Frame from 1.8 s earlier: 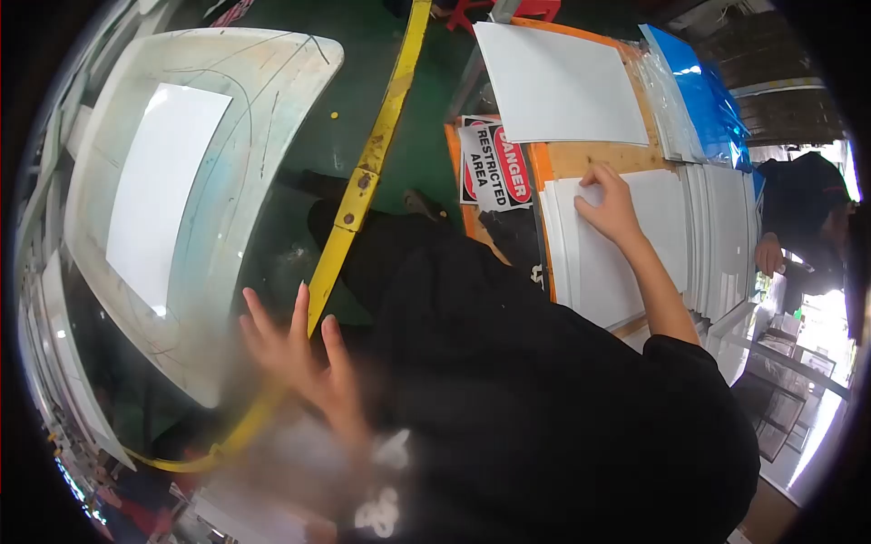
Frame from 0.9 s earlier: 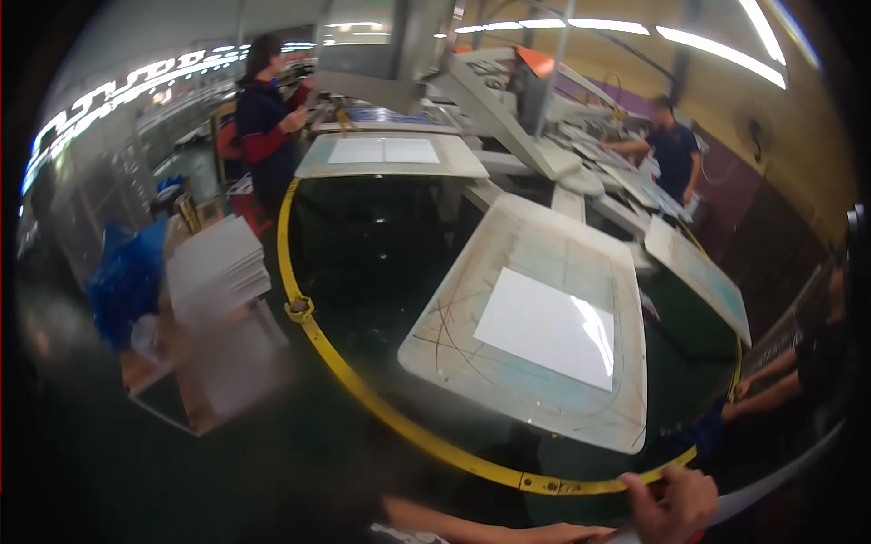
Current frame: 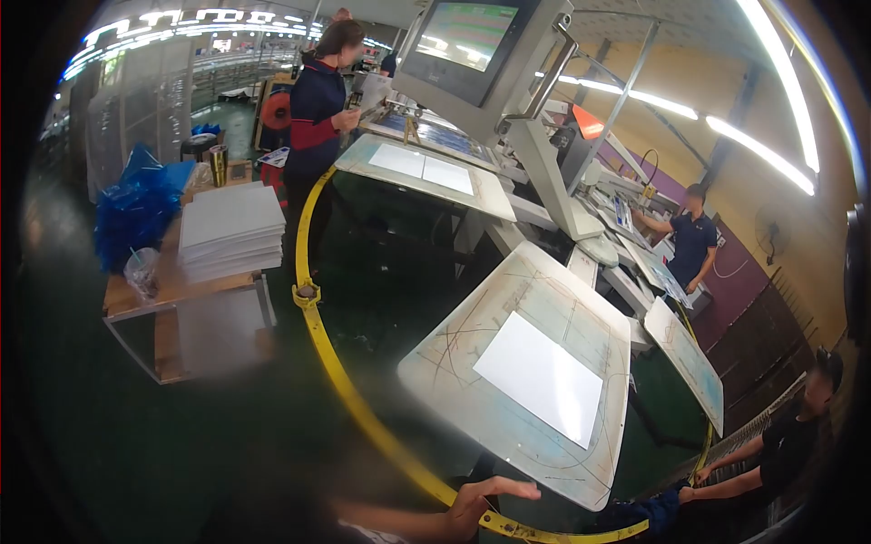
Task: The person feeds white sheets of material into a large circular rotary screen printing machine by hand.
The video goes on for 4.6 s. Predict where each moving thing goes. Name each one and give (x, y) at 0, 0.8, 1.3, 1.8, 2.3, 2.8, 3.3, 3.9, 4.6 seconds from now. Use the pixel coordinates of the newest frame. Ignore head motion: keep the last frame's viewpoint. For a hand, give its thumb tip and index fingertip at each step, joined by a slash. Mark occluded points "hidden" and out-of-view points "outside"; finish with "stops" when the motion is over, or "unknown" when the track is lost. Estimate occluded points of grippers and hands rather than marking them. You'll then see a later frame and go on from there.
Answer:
white glossy sheet: (587, 525) (531, 521) outside outside (558, 502) (560, 488) (581, 472) (581, 467) (570, 469)
left hand: (481, 498)/(528, 495) (498, 471)/(502, 456) (438, 452)/(477, 452) (432, 456)/(440, 451) (422, 425)/(460, 426) (403, 415)/(438, 412) (447, 427)/(472, 422) (451, 425)/(477, 419) (441, 416)/(464, 418)
right hand: (670, 538)/(676, 521) outside outside/(603, 539) outside/(658, 531) outside outside/(618, 538) outside outside outside/(609, 534)

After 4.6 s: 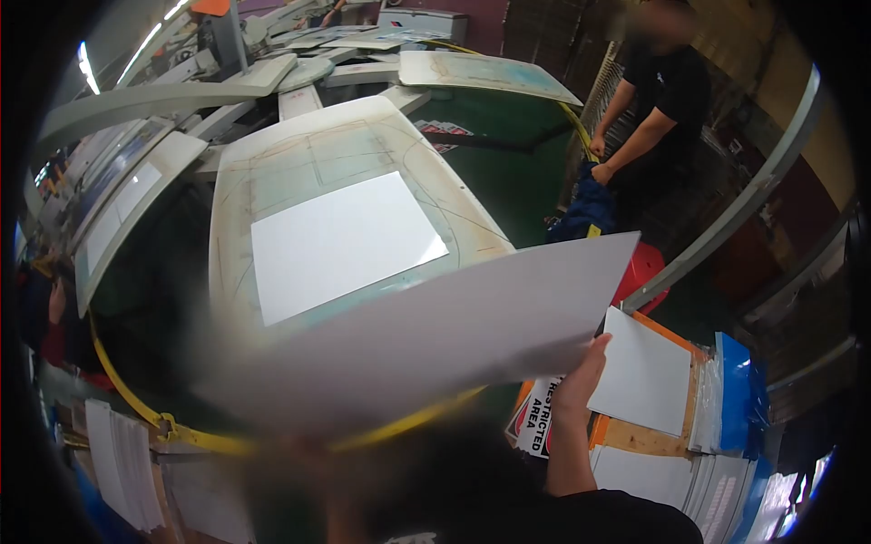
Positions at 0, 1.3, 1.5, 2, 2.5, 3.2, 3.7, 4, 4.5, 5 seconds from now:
white glossy sheet: (429, 337) (533, 436) (357, 478) (393, 497) (437, 497) (445, 473) (445, 471) (476, 480) (478, 469) (494, 331)
left hand: (266, 444)/(289, 405) (286, 439)/(345, 416) (267, 454)/(298, 394) (259, 450)/(332, 426) (266, 453)/(338, 447) (274, 457)/(333, 442) (264, 460)/(313, 435) (275, 469)/(325, 442) (289, 448)/(316, 420) (371, 416)/(345, 390)
right hand: (607, 335)/(567, 330) (591, 328)/(579, 312) (588, 325)/(575, 309) (599, 327)/(542, 340) (592, 329)/(540, 342) (614, 333)/(563, 340) (642, 356)/(566, 355) (662, 359)/(580, 360) (650, 354)/(574, 356) (627, 313)/(601, 318)

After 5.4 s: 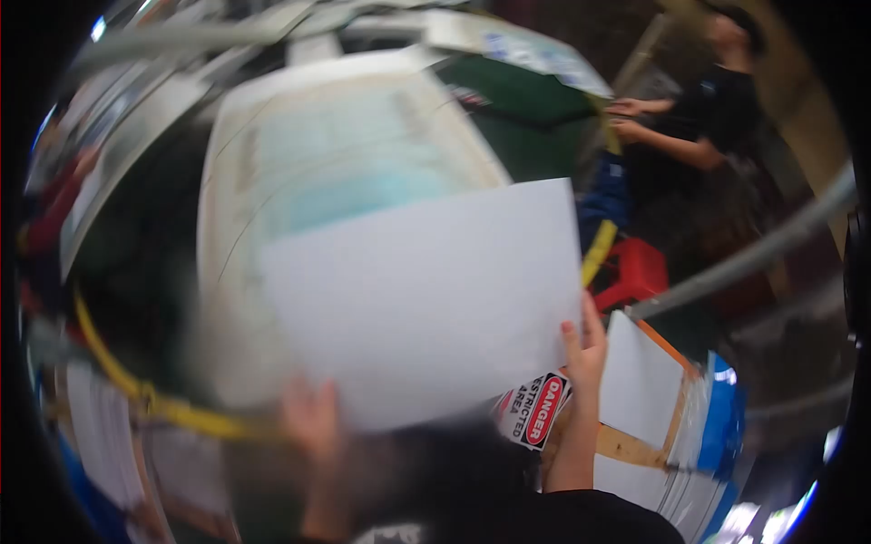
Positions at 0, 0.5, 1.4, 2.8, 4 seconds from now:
white glossy sheet: (429, 302) (369, 198) (332, 213) (344, 213) (344, 213)
left hand: (323, 386)/(298, 366) (289, 267)/(256, 218) (270, 277)/(237, 239) unknown
right hand: (563, 322)/(581, 298) (473, 211)/(503, 187) (407, 221)/(443, 185) (588, 440)/(603, 429) (593, 470)/(602, 464)

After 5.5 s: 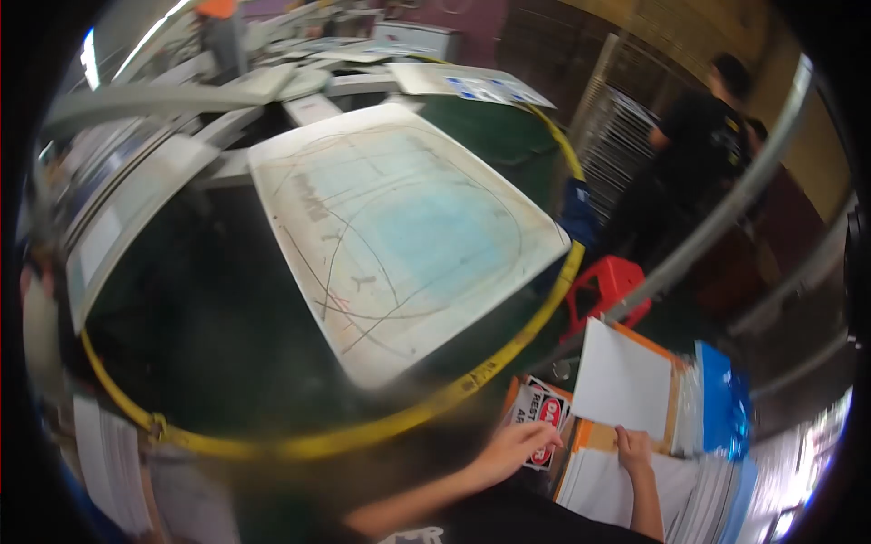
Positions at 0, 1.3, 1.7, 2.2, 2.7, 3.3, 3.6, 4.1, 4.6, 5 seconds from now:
white glossy sheet: (619, 492) (378, 239) (316, 249) (313, 257) (315, 258) (357, 265) stops
white glossy sheet: hidden hidden hidden hidden hidden (607, 505) (607, 505) (607, 505) (619, 488) (619, 443)
left hand: (554, 437)/(556, 445) (317, 295)/(308, 278) (277, 310)/(254, 287) (277, 312)/(254, 292) (277, 315)/(257, 297) (271, 311)/(256, 281) (387, 368)/(374, 332) (452, 435)/(451, 406) (463, 444)/(463, 416) (529, 483)/(528, 452)
right hand: (618, 428)/(620, 442) (500, 254)/(522, 225) (404, 246)/(431, 214) (399, 251)/(424, 218) (398, 253)/(421, 223) (456, 313)/(463, 282) (600, 445)/(609, 431) (591, 481)/(603, 450) (620, 431)/(623, 435) (624, 373)/(630, 384)

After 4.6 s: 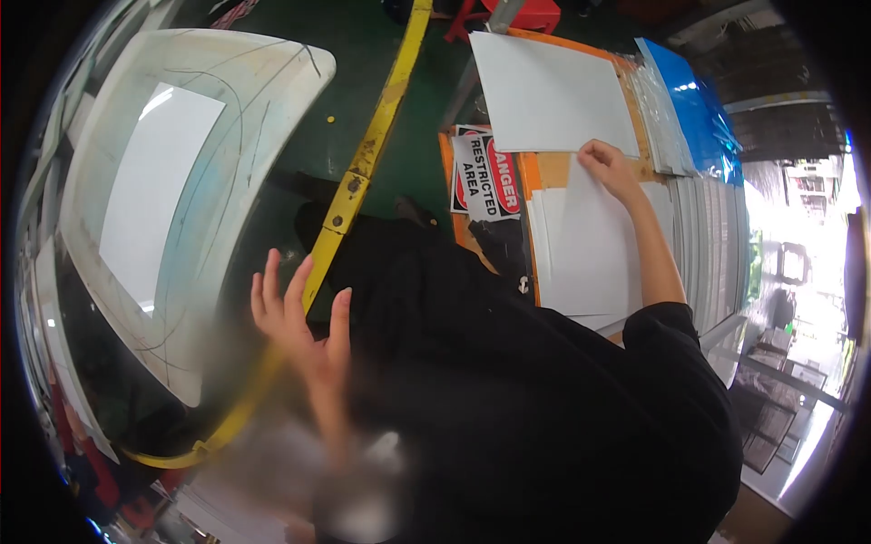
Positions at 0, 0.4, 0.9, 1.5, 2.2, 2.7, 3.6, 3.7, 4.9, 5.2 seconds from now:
white glossy sheet: (608, 238) (575, 187) (340, 121) (148, 148) (143, 198) (150, 192) (157, 183) stops
white glossy sheet: (555, 95) (555, 95) (555, 95) (555, 95) (555, 95) (555, 95) (555, 95) (555, 95) (537, 90) (582, 72)
left hand: (336, 293)/(306, 262) (459, 296)/(443, 245) (368, 255)/(359, 223) (150, 285)/(136, 271) (147, 287)/(127, 290) (148, 287)/(125, 290) (147, 291)/(129, 294) (145, 293)/(124, 291) (257, 325)/(236, 304) (381, 289)/(372, 252)
right hand: (577, 161)/(585, 163) (532, 78)/(554, 92) (353, 8)/outside (276, 62)/(296, 18) (180, 132)/(190, 83) (185, 136)/(194, 86) (188, 137)/(180, 105) (183, 151)/(184, 131) (537, 146)/(519, 125) (618, 126)/(613, 102)

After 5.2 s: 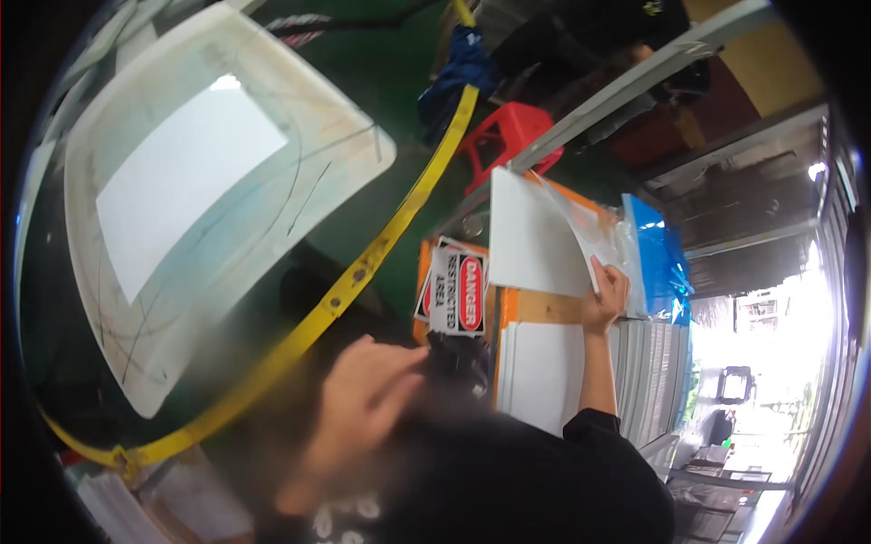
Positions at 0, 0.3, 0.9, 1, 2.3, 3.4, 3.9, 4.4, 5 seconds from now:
white glossy sheet: (578, 231) (556, 230) (355, 179) (331, 196) (186, 165) (174, 178) (175, 173) (183, 177) (183, 177)
left hand: (415, 383)/(418, 353) (522, 378)/(512, 312) (262, 395)/(209, 345) (245, 396)/(193, 354) (147, 277)/(111, 249) (135, 274)/(108, 257) (131, 277)/(110, 265) (128, 282)/(107, 257) (277, 414)/(247, 387)
right hand: (595, 282)/(597, 263) (542, 349)/(564, 350) (487, 267)/(550, 203) (476, 262)/(530, 206) (262, 148)/(307, 87) (229, 159)/(262, 105) (233, 163)/(260, 109) (233, 160)/(244, 145) (496, 273)/(488, 244)

